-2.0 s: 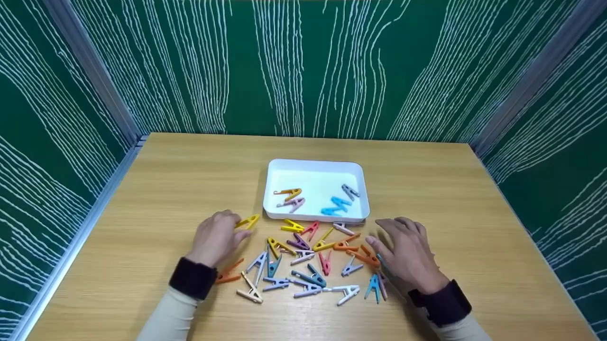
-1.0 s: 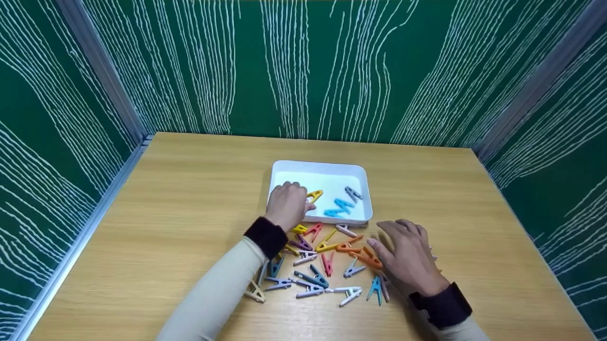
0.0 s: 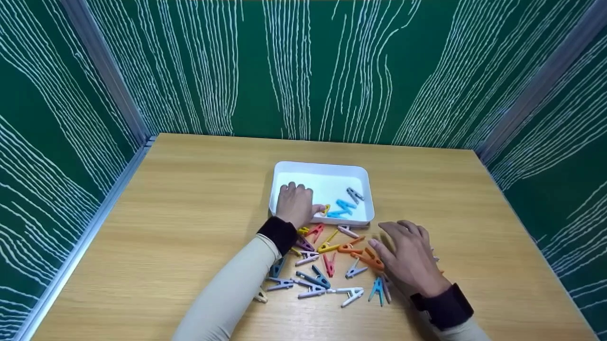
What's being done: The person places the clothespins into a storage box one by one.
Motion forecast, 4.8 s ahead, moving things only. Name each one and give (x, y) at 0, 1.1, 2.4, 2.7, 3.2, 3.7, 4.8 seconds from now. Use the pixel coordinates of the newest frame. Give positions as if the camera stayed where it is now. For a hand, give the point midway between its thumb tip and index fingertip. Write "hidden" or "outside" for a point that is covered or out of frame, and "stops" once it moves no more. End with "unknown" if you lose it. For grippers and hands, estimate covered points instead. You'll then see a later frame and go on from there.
cream clothespin: (261, 296) (261, 296) (256, 292) (255, 293) (277, 266) (298, 207) (299, 183)
left hand: (328, 204) (300, 218) (262, 286) (262, 288) (282, 269) (299, 213) (307, 188)

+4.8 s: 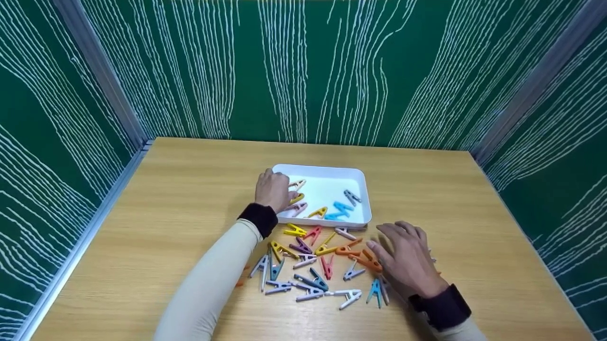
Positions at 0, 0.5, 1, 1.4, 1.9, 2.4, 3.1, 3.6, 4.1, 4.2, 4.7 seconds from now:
gray-blue clothespin: hidden hidden hidden hidden hidden hidden (419, 256) (417, 247) (386, 222) (377, 217) (343, 204)
left hand: (304, 191) (301, 192) (298, 193) (288, 204) (285, 216) (279, 222) (277, 228) (287, 235) (292, 241) (292, 242) unknown
right hand: (385, 233) (385, 232) (385, 233) (386, 233) (388, 232) (422, 230) (441, 253) (436, 246) (401, 223) (392, 219) (357, 203)

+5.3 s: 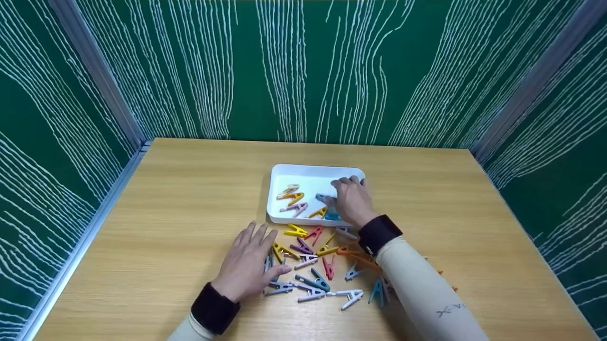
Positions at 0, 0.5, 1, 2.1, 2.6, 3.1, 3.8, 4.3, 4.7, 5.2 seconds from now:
teal clothespin: (388, 266) (388, 266) (388, 266) (388, 264) (388, 266) (388, 265) (371, 230) (352, 206) (348, 197) (341, 198)
right hand: (341, 191) (348, 192) (363, 202) (409, 270) (408, 274) (413, 271) (387, 233) (367, 208) (361, 200) (357, 190)

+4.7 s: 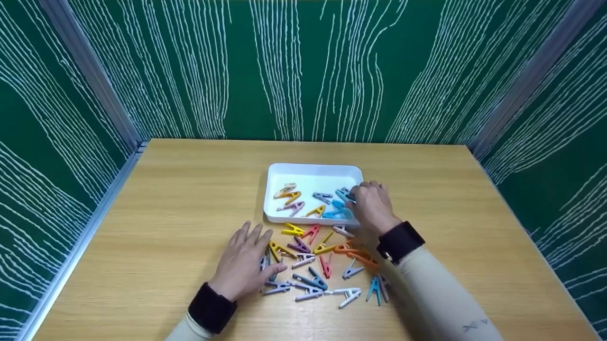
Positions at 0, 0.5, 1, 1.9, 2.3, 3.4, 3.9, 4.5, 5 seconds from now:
pale lilac clothespin: hidden hidden hidden (405, 260) (402, 259) (397, 250) (372, 224) (327, 203) (314, 201)
right hand: (358, 197) (354, 187) (357, 192) (404, 222) (418, 251) (411, 253) (385, 227) (341, 204) (326, 194)

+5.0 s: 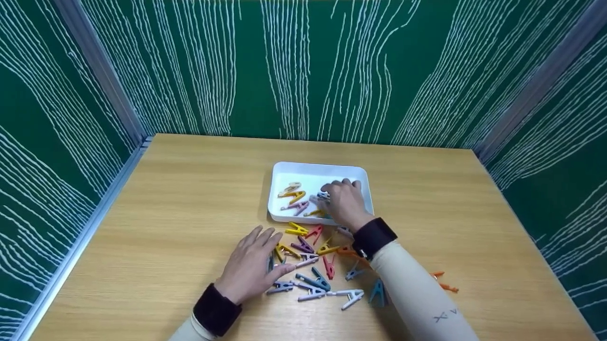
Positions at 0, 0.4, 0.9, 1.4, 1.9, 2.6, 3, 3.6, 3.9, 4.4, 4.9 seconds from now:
pale blue-white clothespin: (267, 263) (267, 263) (267, 263) (267, 263) (265, 265) (267, 265) (269, 263) (276, 251) (281, 238) (299, 209) (305, 198)
left hand: (299, 247) (299, 248) (294, 243) (279, 239) (277, 268) (274, 274) (272, 269) (280, 258) (286, 245) (300, 218) (314, 203)
right hand: (331, 194) (336, 194) (351, 201) (381, 212) (390, 218) (381, 232) (378, 235) stops

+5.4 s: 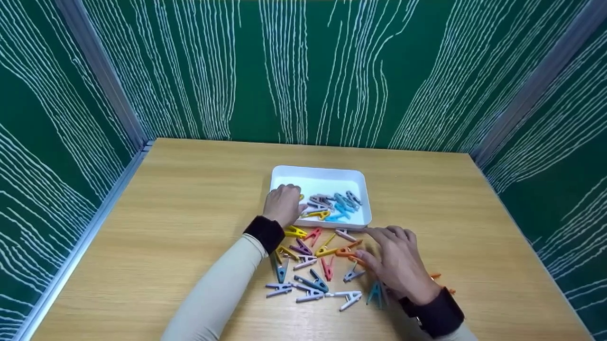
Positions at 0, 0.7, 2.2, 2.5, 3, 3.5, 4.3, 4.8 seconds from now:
orange clothespin: hidden hidden (250, 279) (248, 260) (253, 265) (263, 258) (270, 231) (295, 202)
left hand: (314, 202) (299, 219) (258, 273) (264, 272) (265, 266) (272, 264) (279, 235) (296, 210)

